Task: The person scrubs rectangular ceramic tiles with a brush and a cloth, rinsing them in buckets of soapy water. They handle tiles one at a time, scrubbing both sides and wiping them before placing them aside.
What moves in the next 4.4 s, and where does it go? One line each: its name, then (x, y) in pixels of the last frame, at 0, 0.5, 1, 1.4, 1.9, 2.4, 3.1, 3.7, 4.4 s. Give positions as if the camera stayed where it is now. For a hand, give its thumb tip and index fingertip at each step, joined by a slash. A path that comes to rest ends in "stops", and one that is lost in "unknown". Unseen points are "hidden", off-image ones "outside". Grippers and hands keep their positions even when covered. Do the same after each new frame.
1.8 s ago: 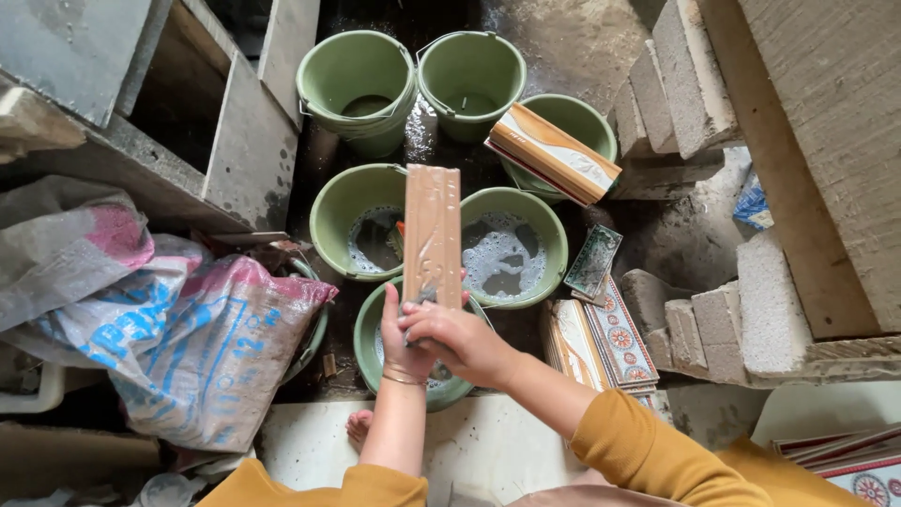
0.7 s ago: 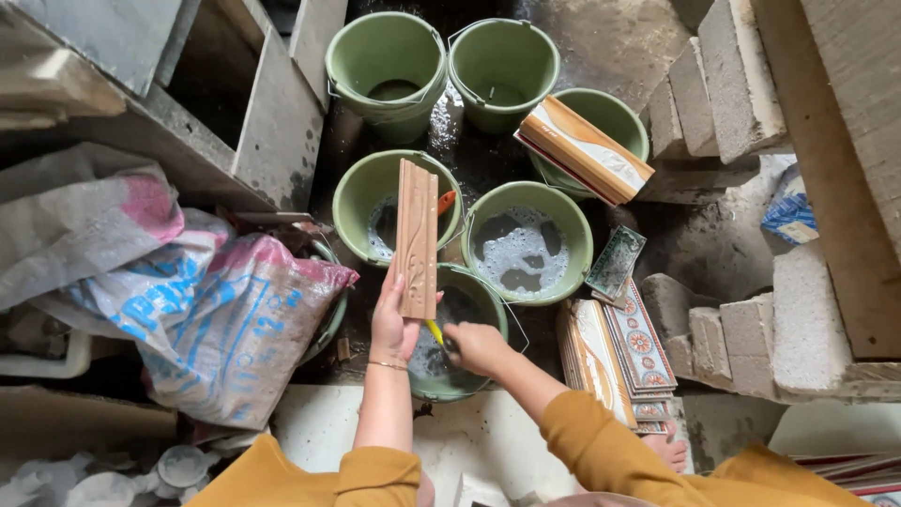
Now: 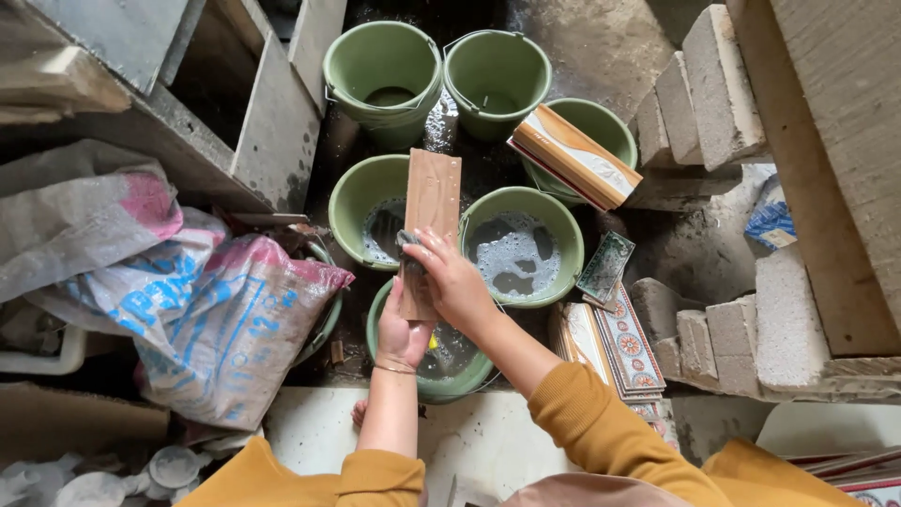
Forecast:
orange and white wave-pattern tile: (429, 232) (453, 253) (463, 238) (472, 245) (449, 227) (471, 216) (475, 235) (454, 223) (504, 226)
grey cloth: (410, 242) (460, 159) (434, 256) (469, 179) (447, 292) (445, 275) (476, 226) (460, 305) (522, 225)
left hand: (393, 275)/(417, 262) (417, 286)/(435, 265) (427, 278)/(449, 263) (436, 279)/(459, 265) (413, 262)/(449, 275) (432, 266)/(447, 248) (441, 272)/(457, 256) (422, 268)/(461, 259) (507, 293)/(502, 258)
right hand: (427, 268)/(403, 245) (487, 174)/(466, 157) (457, 259)/(440, 249) (479, 215)/(463, 199) (451, 342)/(434, 328) (462, 279)/(451, 272) (486, 255)/(472, 249) (481, 326)/(470, 316) (518, 207)/(550, 178)

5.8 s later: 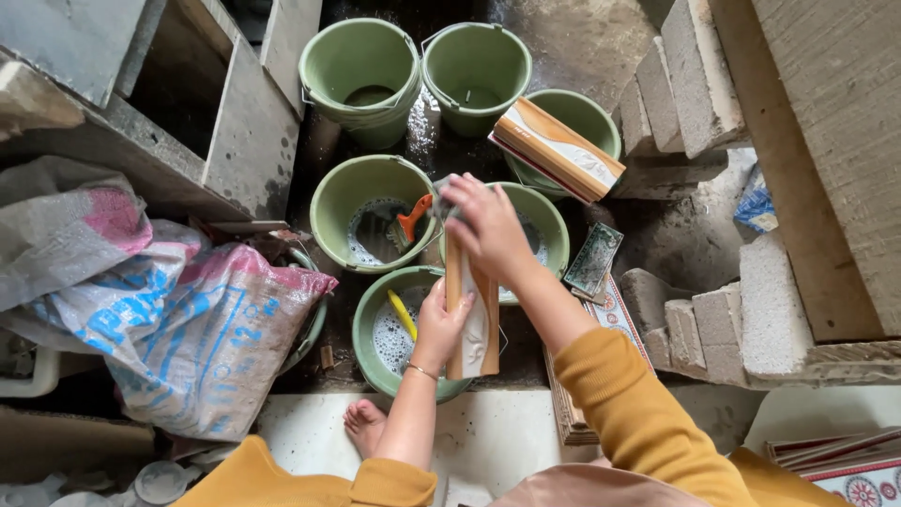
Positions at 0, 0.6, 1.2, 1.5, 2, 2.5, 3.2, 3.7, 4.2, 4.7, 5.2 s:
orange and white wave-pattern tile: (472, 289) (423, 247) (433, 278) (438, 286) (428, 279) (421, 280) (430, 282) (418, 282) (401, 287) (419, 276) (425, 257)
grey cloth: (446, 197) (434, 257) (514, 243) (519, 256) (444, 266) (401, 220) (465, 306) (431, 272) (402, 236) (453, 285) (492, 298)
left hand: (471, 290)/(463, 268) (405, 254)/(422, 252) (421, 274)/(426, 274) (426, 290)/(427, 294) (411, 275)/(429, 281) (405, 279)/(427, 275) (410, 285)/(426, 277) (403, 281)/(423, 270) (410, 284)/(421, 274) (411, 280)/(415, 283) (447, 260)/(414, 270)
right hand: (446, 223)/(441, 189) (441, 307)/(432, 270) (508, 275)/(500, 265) (516, 285)/(509, 275) (450, 274)/(442, 274) (389, 253)/(390, 226) (465, 349)/(455, 319) (429, 312)/(424, 282) (390, 260)/(394, 233) (447, 309)/(446, 278) (481, 316)/(478, 277)

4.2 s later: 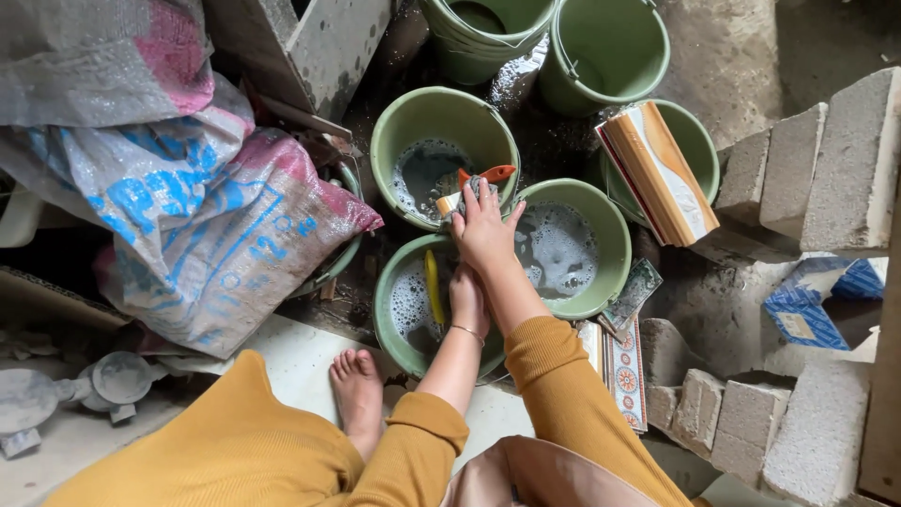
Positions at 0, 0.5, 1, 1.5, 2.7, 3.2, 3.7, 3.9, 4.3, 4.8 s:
orange and white wave-pattern tile: (462, 253) (482, 248) (511, 238) (503, 268) (470, 253) (473, 259) (483, 263) stops
grey cloth: (474, 194) (516, 273) (563, 309) (571, 269) (474, 212) (456, 190) (484, 271) (500, 319) (524, 345) (488, 235)
left hand: (475, 256)/(487, 248) (476, 251)/(470, 252) (542, 255)/(486, 243) (498, 272)/(480, 253) (474, 263)/(463, 252) (475, 257)/(471, 247) (474, 268)/(474, 257) (470, 272)/(470, 262) (469, 271)/(471, 264) (470, 265)/(463, 262)
right hand: (453, 216)/(465, 187) (499, 296)/(510, 262) (542, 322)/(558, 282) (573, 276)/(564, 253) (471, 237)/(467, 215) (458, 199)/(450, 177) (496, 297)/(479, 281) (513, 340)/(495, 332) (535, 359)/(518, 351) (490, 239)/(482, 223)

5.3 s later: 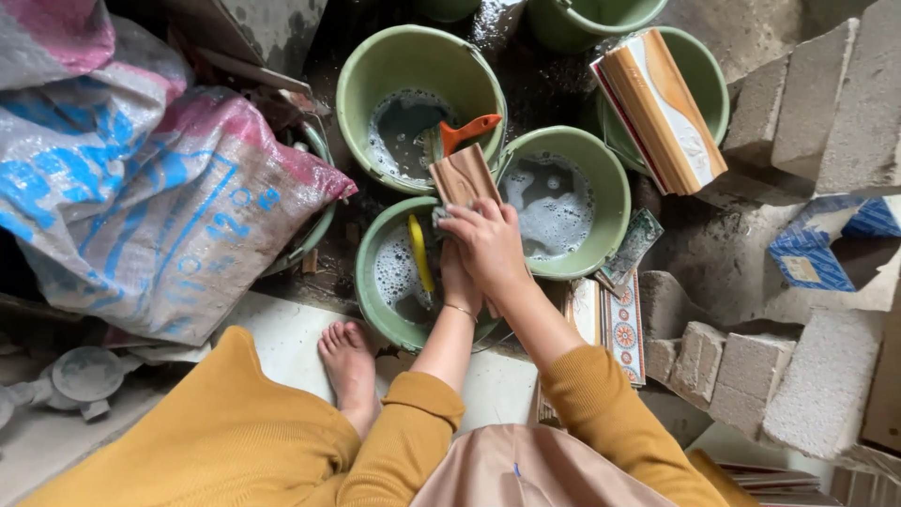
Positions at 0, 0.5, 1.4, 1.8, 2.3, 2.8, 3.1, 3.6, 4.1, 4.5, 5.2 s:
orange and white wave-pattern tile: (476, 214) (487, 245) (496, 245) (496, 243) (489, 247) (497, 253) (512, 268) (502, 233) (544, 231) (594, 291) (618, 317)
grey cloth: (442, 218) (504, 311) (540, 246) (556, 227) (480, 206) (471, 211) (510, 258) (550, 308) (588, 263) (645, 173) (652, 173)
left hand: (463, 237)/(456, 231) (469, 228)/(463, 224) (484, 235)/(455, 214) (484, 235)/(454, 214) (482, 235)/(463, 221) (486, 241)/(465, 226) (503, 263)/(477, 238) (484, 236)/(466, 215) (516, 210)/(504, 174) (587, 253)/(617, 258) (599, 249)/(674, 266)
right hand: (447, 235)/(439, 225) (519, 323)/(509, 325) (523, 250)/(536, 243) (544, 224)/(552, 223) (484, 221)/(481, 188) (492, 223)/(474, 208) (527, 277)/(511, 257) (570, 320)/(554, 311) (588, 280)/(593, 239) (625, 211)/(653, 165) (627, 210)/(654, 169)

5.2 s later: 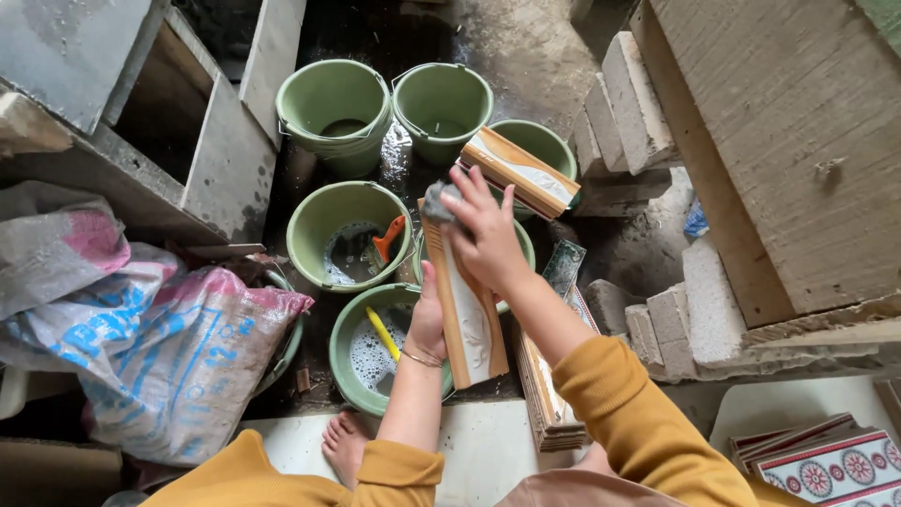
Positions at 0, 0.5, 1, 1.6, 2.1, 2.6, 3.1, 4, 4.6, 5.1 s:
orange and white wave-pattern tile: (463, 293) (409, 269) (418, 284) (457, 288) (414, 272) (431, 275) (419, 261) (517, 163) stops
grey cloth: (441, 201) (448, 358) (505, 299) (454, 219) (424, 313) (405, 245) (476, 326) (588, 159) (577, 174) (578, 226)
left hand: (426, 254)/(482, 248) (367, 265)/(418, 242) (369, 264)/(398, 237) (427, 258)/(464, 255) (382, 254)/(426, 244) (403, 247)/(442, 238) (382, 250)/(412, 225) (506, 166)/(508, 177) (506, 173)/(501, 184) (556, 251)/(561, 246)
right hand: (442, 228)/(438, 199) (457, 365)/(441, 360) (508, 311)/(501, 310) (460, 238)/(449, 218) (434, 334)/(415, 315) (415, 268)/(398, 239) (484, 337)/(473, 331) (574, 166)/(587, 153) (571, 180)/(579, 167) (564, 222)/(572, 224)

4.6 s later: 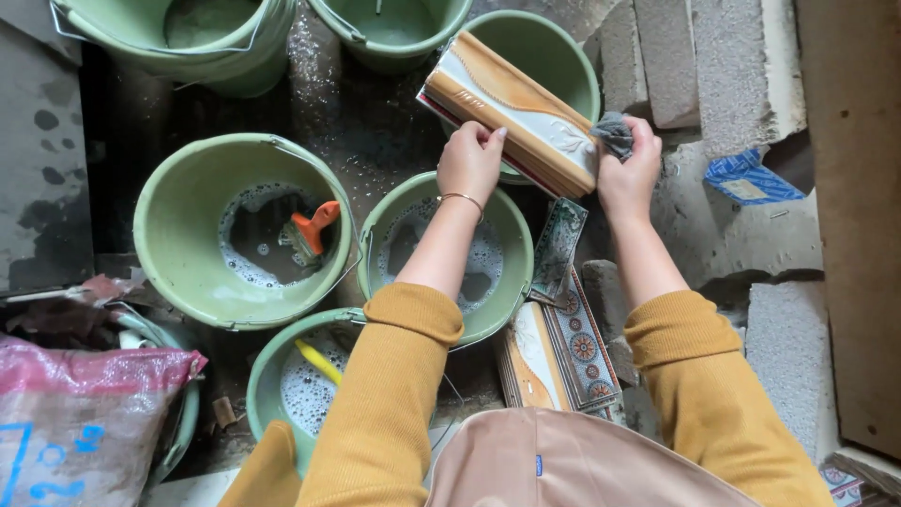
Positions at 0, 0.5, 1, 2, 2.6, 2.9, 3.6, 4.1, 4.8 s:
orange and white wave-pattern tile: (535, 363) (535, 363) (535, 373) (375, 302) (182, 263) (143, 197) (224, 236) (199, 253) (206, 267)
grey cloth: (614, 134) (622, 240) (561, 370) (533, 407) hidden hidden hidden hidden (366, 402)
orange-handled paintbrush: (310, 231) (310, 231) (310, 231) (310, 231) (310, 231) (299, 236) (181, 248) (200, 277) (168, 274)
left hand: (503, 131)/(492, 145) (577, 275)/(583, 265) (523, 387)/(510, 364) (343, 339)/(348, 310) (96, 291)/(103, 255) (135, 245)/(93, 219) (216, 268)/(188, 236) (172, 298)/(144, 247) (138, 270)/(160, 249)
right hand: (602, 142)/(619, 123) (587, 218)/(597, 217) (533, 361)/(556, 342) (530, 331)/(518, 313) (360, 299)/(344, 265) (318, 225)/(311, 217) (203, 276)/(200, 262) (212, 301)/(223, 291) (205, 298)/(201, 289)

